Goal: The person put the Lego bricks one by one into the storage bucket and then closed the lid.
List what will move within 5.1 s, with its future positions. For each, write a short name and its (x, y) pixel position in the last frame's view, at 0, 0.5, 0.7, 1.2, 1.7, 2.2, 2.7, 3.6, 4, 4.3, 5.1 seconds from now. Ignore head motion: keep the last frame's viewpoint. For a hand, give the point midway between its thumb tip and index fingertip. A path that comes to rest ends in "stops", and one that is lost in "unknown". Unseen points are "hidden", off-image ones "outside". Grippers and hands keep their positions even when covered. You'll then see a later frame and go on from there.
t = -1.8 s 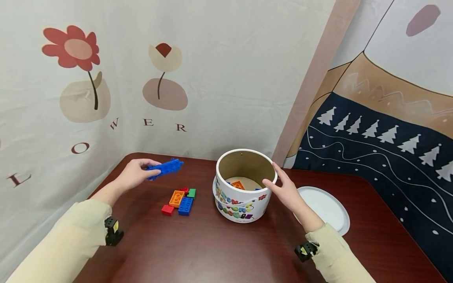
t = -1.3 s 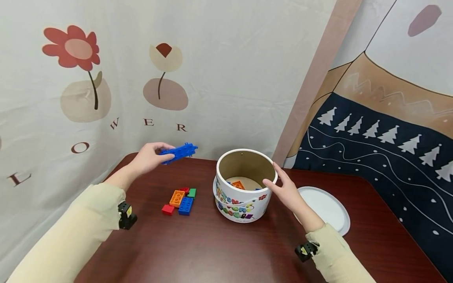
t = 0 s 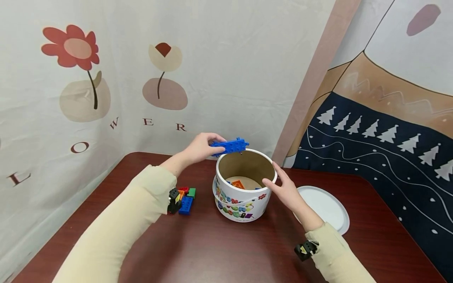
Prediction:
long blue Lego chassis piece: (229, 147) (240, 156) (235, 173) (253, 187) stops
orange Lego brick: (180, 196) (180, 196) (180, 196) (180, 196) (180, 196) (180, 196) (177, 197) (172, 186) (172, 174) (175, 166) (193, 154)
left hand: (219, 147) (230, 154) (229, 154) (197, 159) (173, 179) (171, 192) (173, 197) (167, 185) (167, 173) (170, 165) (189, 152)

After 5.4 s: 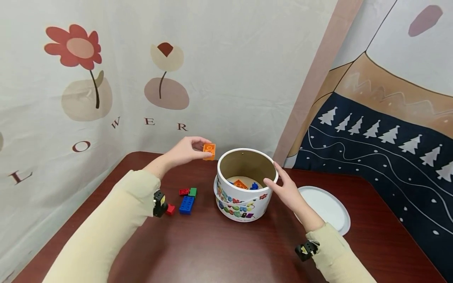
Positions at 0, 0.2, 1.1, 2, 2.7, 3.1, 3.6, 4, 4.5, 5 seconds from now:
orange Lego brick: (210, 152) (216, 153) (237, 167) hidden hidden hidden hidden hidden hidden hidden
small red Lego brick: (184, 193) (184, 193) (184, 193) (184, 193) (185, 191) (184, 192) (180, 185) (177, 175) (179, 163) (189, 155)
left hand: (205, 150) (213, 152) (233, 160) (182, 174) (179, 191) (177, 194) (172, 188) (169, 177) (171, 165) (180, 157)

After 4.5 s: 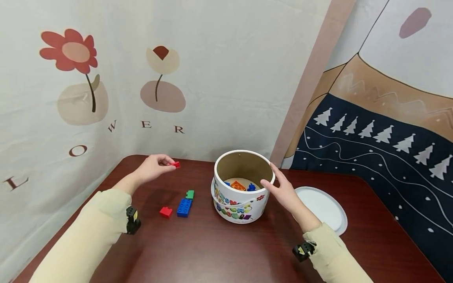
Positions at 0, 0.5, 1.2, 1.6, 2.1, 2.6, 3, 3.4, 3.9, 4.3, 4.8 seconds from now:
small red Lego brick: (176, 165) (185, 157) (206, 152) (216, 152) (231, 157) (238, 158) hidden hidden hidden hidden hidden
left hand: (168, 168) (177, 160) (198, 154) (209, 154) (224, 158) (231, 160) (220, 158) (194, 162) (170, 180) (162, 194) (162, 207)

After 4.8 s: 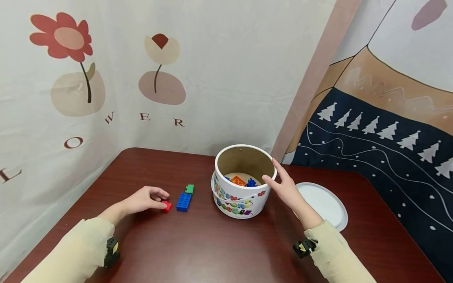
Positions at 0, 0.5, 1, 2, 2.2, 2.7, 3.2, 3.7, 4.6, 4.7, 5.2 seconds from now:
square red Lego brick: (166, 206) (166, 206) (162, 199) (172, 168) (179, 161) (191, 155) (212, 151) (231, 152) (239, 178) stops
left hand: (161, 202) (161, 207) (157, 198) (166, 167) (172, 160) (186, 153) (207, 148) (224, 150) (228, 154) (224, 153) (194, 163)

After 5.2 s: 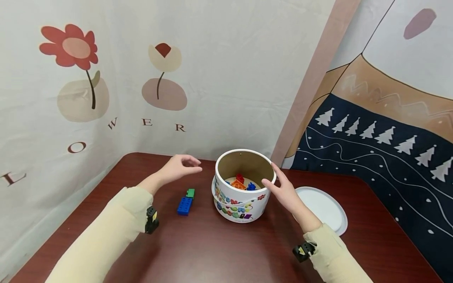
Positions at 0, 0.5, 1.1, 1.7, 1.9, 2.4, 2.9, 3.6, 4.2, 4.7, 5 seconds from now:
blue Lego brick: (185, 206) (185, 206) (185, 206) (185, 206) (186, 206) (181, 197) (183, 182) (193, 161) (205, 151) (219, 147) (228, 148)
left hand: (195, 167) (182, 183) (179, 199) (179, 206) (179, 206) (175, 197) (177, 182) (187, 162) (199, 151) (213, 148) (222, 149)

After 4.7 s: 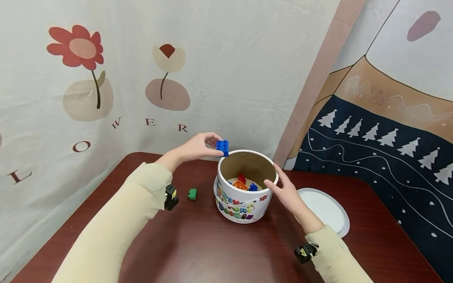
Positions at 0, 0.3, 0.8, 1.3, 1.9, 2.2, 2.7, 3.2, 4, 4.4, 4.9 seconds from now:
blue Lego brick: (223, 148) (232, 149) (244, 155) (236, 185) stops
green Lego brick: (193, 194) (193, 194) (193, 194) (193, 194) (193, 194) (193, 194) (193, 194) (193, 193) (190, 181) (189, 172) (192, 162)
left hand: (216, 149) (225, 149) (237, 156) (238, 156) (206, 156) (194, 167) (189, 184) (189, 193) (186, 183) (185, 173) (188, 163)

